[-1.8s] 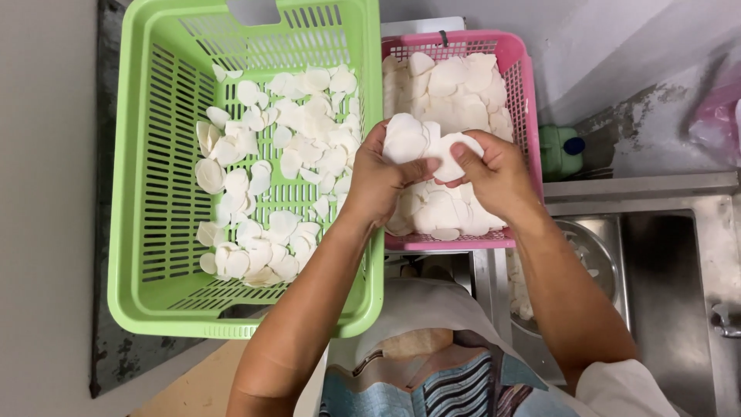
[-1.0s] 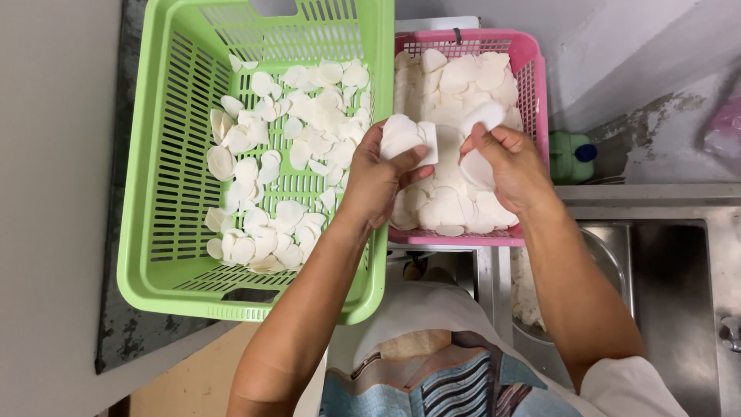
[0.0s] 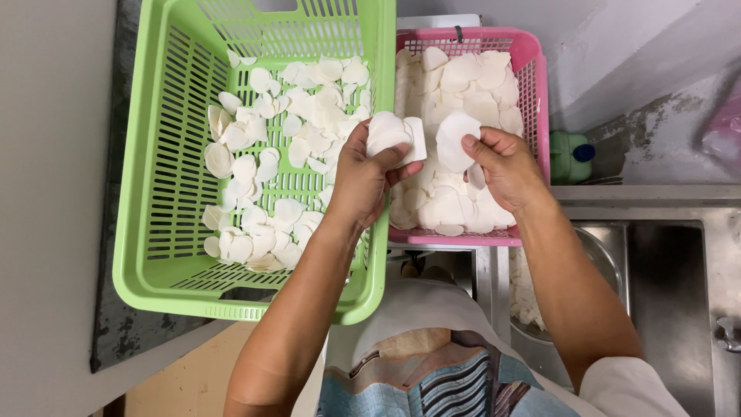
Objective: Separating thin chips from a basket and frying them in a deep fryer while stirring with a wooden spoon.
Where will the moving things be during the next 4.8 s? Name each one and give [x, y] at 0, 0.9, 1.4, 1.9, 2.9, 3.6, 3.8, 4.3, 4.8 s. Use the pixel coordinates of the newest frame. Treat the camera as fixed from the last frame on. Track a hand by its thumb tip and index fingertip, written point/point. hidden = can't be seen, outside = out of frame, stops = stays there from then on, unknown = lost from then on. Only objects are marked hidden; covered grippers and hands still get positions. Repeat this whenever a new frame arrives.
bunch of thin white chips: [395, 136] [399, 134] [428, 149] [417, 142] [422, 146] [438, 156] [418, 155] [435, 155] [436, 165]
few thin white chips: [456, 141] [452, 164] [451, 163] [455, 173] [451, 165] [450, 151] [473, 141] hidden hidden
left hand: [405, 145]/[391, 118] [402, 148]/[396, 116] [438, 164]/[420, 129] [426, 145]/[410, 126] [429, 148]/[420, 123] [448, 149]/[443, 144] [430, 153]/[425, 139] [441, 176]/[436, 154] [436, 173]/[445, 158]
right hand: [461, 139]/[460, 142] [455, 161]/[459, 160] [443, 161]/[459, 131] [453, 175]/[459, 140] [455, 156]/[457, 133] [453, 159]/[456, 148] [476, 142]/[478, 132] [432, 169]/[453, 126] [552, 213]/[545, 214]

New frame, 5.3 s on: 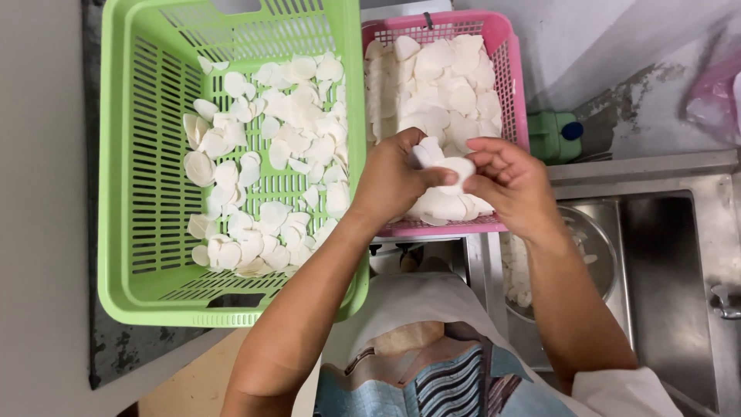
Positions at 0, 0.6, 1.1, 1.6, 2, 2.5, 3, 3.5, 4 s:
bunch of thin white chips: [234, 250] [234, 250] [234, 250] [240, 256] [259, 256] [250, 210] [340, 133] [364, 112] [370, 103]
left hand: [448, 179]/[435, 157] [454, 178]/[411, 162] [252, 224]/[243, 196] [242, 272]/[239, 269] [268, 286]/[266, 264] [241, 225]/[265, 202] [349, 140]/[347, 118] [380, 121]/[375, 99] [388, 117]/[379, 83]
right hand: [462, 183]/[469, 144] [464, 144]/[471, 145] [482, 174]/[491, 168] [449, 189]/[464, 175] [459, 201]/[471, 185] [451, 196]/[455, 181] [396, 152]/[396, 145] [431, 139]/[444, 116] [426, 118]/[426, 101]

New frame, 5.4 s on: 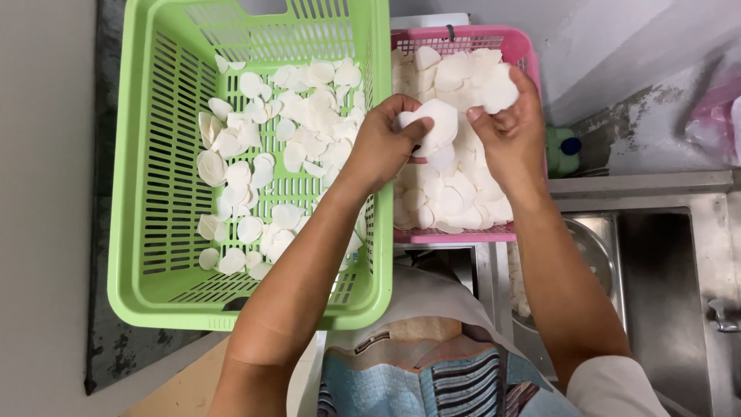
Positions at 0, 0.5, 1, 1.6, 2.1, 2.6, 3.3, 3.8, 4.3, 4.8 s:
bunch of thin white chips: [432, 126] [438, 132] [435, 132] [427, 140] [438, 128] [449, 124] hidden hidden hidden hidden
small white chip: hidden hidden hidden hidden [483, 142] [571, 161] hidden hidden hidden hidden
left hand: [428, 120]/[422, 117] [440, 135]/[433, 117] [434, 136]/[427, 121] [433, 138]/[426, 123] [451, 127]/[447, 115] [444, 128]/[455, 129] [421, 88]/[416, 92] [280, 174]/[277, 160] [243, 182]/[246, 169] [242, 196]/[252, 164]
right hand: [472, 111]/[512, 71] [489, 107]/[474, 122] [478, 102]/[499, 86] [474, 113]/[483, 101] [467, 144]/[477, 127] [552, 158]/[554, 151] [589, 215]/[593, 213] [457, 160]/[457, 156] [479, 176]/[480, 171] [473, 205]/[476, 201]

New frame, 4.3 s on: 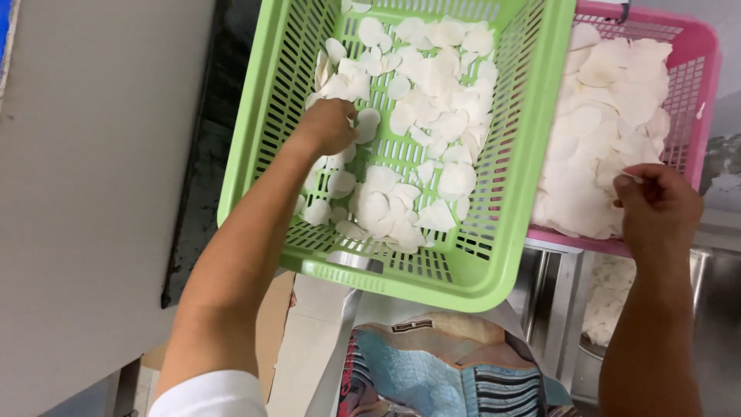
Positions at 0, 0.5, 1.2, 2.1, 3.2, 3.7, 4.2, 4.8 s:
small stack of thin white chips: [350, 125] [346, 122] [556, 157] [604, 140] hidden hidden hidden hidden
round white chip: hidden hidden [579, 149] [618, 148] [708, 245] hidden hidden hidden
left hand: [354, 132]/[355, 120] [340, 147]/[354, 116] [546, 153]/[560, 139] [593, 133]/[598, 129] [568, 147]/[565, 137] [345, 232]/[332, 203] outside outside
right hand: [621, 178]/[626, 173] [608, 208]/[612, 205] [564, 166]/[599, 117] [636, 147]/[641, 143] [724, 245]/[717, 241] [692, 246]/[686, 238] [514, 249]/[527, 235] [427, 329]/[435, 316]

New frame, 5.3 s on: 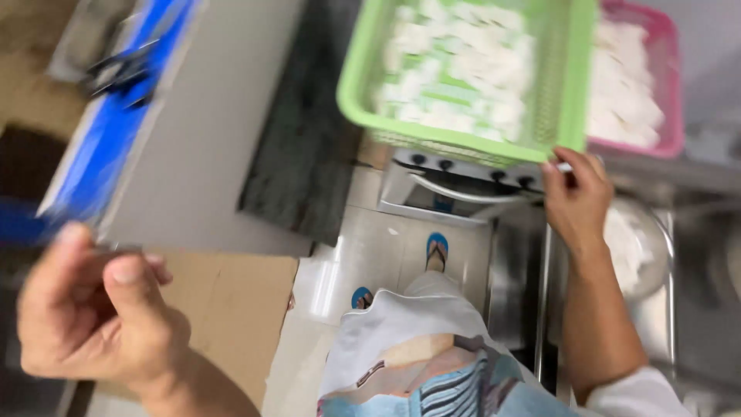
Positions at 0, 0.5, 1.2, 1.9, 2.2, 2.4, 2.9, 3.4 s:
bunch of thin white chips: hidden [570, 6] [481, 36] [558, 8] [608, 8] [626, 23] [643, 35] [652, 45]
left hand: [121, 260]/[74, 233] [514, 65]/[507, 48] [484, 42]/[464, 29] [550, 20]/[550, 12] [604, 13]/[598, 13] [615, 33]/[614, 25] [637, 54]/[640, 36] [645, 54]/[641, 46]
right hand: [549, 164]/[554, 150] [666, 90]/[672, 76] [681, 137]/[690, 122] [633, 66]/[635, 54] [608, 29]/[608, 27] [630, 33]/[629, 32] [690, 60]/[700, 43] [662, 67]/[665, 70]

